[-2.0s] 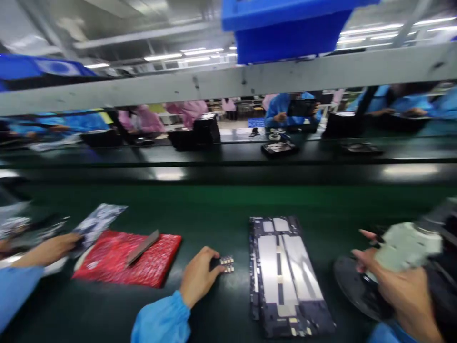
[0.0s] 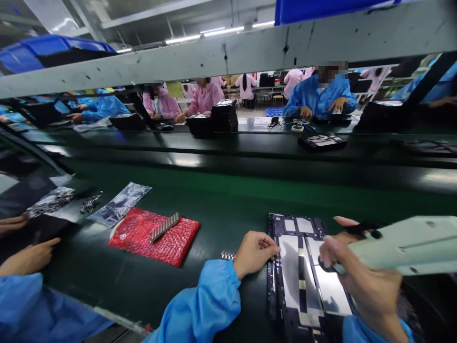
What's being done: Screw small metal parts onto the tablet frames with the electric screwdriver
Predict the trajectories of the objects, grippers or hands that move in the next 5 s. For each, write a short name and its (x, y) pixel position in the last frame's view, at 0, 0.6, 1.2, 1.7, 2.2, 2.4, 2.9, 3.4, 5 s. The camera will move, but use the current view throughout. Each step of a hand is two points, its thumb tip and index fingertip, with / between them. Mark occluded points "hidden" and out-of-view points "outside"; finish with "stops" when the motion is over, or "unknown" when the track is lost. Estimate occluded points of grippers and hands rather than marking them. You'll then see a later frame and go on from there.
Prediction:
white electric screwdriver: (403, 248) (305, 218) (303, 219) (300, 226) outside outside (443, 283) (437, 283) (443, 267)
strip of small metal parts: (228, 255) (228, 255) (228, 255) (228, 255) (243, 254) (245, 256) (248, 256) (249, 258) (214, 247)
left hand: (282, 250)/(278, 251) (278, 244)/(278, 244) (281, 243)/(274, 242) (280, 245)/(275, 238) (245, 257)/(246, 248) (247, 256)/(243, 250) (252, 257)/(244, 260) (257, 261)/(256, 254) (257, 260)/(264, 256)
right hand: (325, 236)/(332, 237) (271, 220)/(278, 211) (268, 222)/(276, 234) (267, 229)/(273, 233) (375, 254)/(396, 274) (399, 268)/(412, 287) (381, 262)/(388, 268) (376, 263)/(385, 260) (348, 240)/(357, 233)

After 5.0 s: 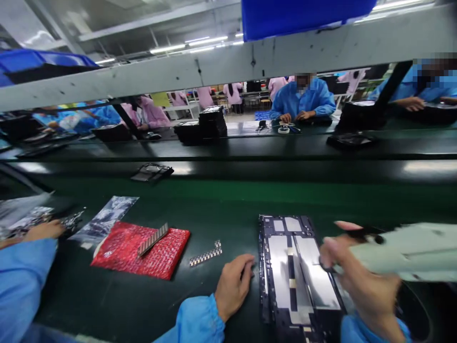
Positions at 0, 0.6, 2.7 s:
white electric screwdriver: (407, 253) (266, 210) hidden
left hand: (249, 264)/(256, 260) (294, 319)/(296, 319) unknown
right hand: (328, 236)/(336, 229) (256, 216)/(263, 209) outside/(382, 315)

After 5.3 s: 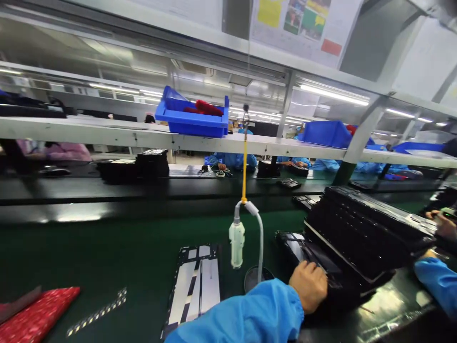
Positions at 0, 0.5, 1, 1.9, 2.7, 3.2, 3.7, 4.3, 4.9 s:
white electric screwdriver: (236, 242) (236, 242) (236, 242) (250, 235) (273, 259) (267, 259) (234, 245) (190, 235) (185, 238)
black tablet frame with silver panels: hidden hidden (187, 287) (199, 291) stops

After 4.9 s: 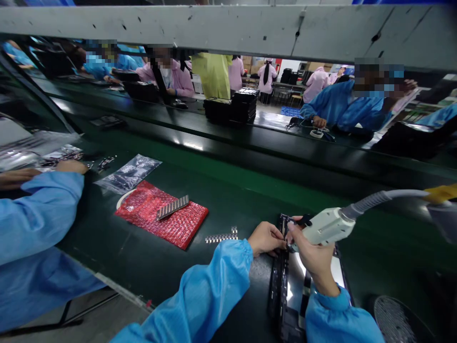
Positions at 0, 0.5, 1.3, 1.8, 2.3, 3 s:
white electric screwdriver: (327, 228) (322, 231) outside outside (418, 290) (342, 229)
left hand: (289, 247)/(285, 245) (291, 244)/(284, 245) (291, 288)/(270, 273) (302, 291)/(279, 288) (300, 283)/(281, 269) (296, 281)/(287, 264)
right hand: (289, 223)/(294, 221) (285, 226)/(290, 222) (424, 306)/(434, 320) (413, 300)/(419, 301) unknown

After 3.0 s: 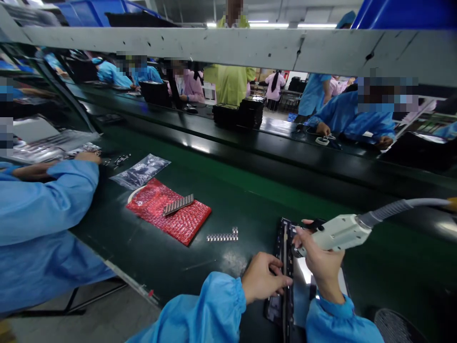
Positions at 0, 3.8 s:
white electric screwdriver: (339, 234) outside
left hand: (292, 284)/(285, 268) (238, 241)/(232, 234)
right hand: (296, 227)/(306, 224) (402, 314)/(415, 313)

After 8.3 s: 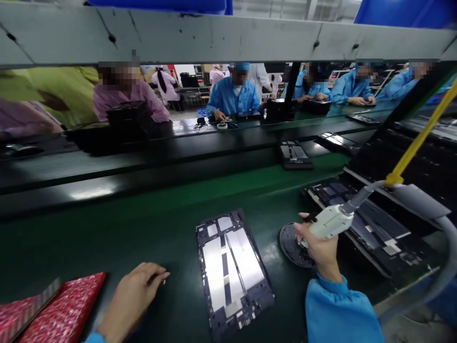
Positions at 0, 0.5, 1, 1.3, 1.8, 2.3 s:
white electric screwdriver: (330, 223) (325, 223) (263, 217) (224, 214) (221, 216) (216, 225)
left hand: (170, 272)/(166, 277) (192, 267)/(193, 269) (207, 254)/(212, 255) (195, 270)/(202, 266) (194, 275)/(208, 266) (198, 279)/(210, 265)

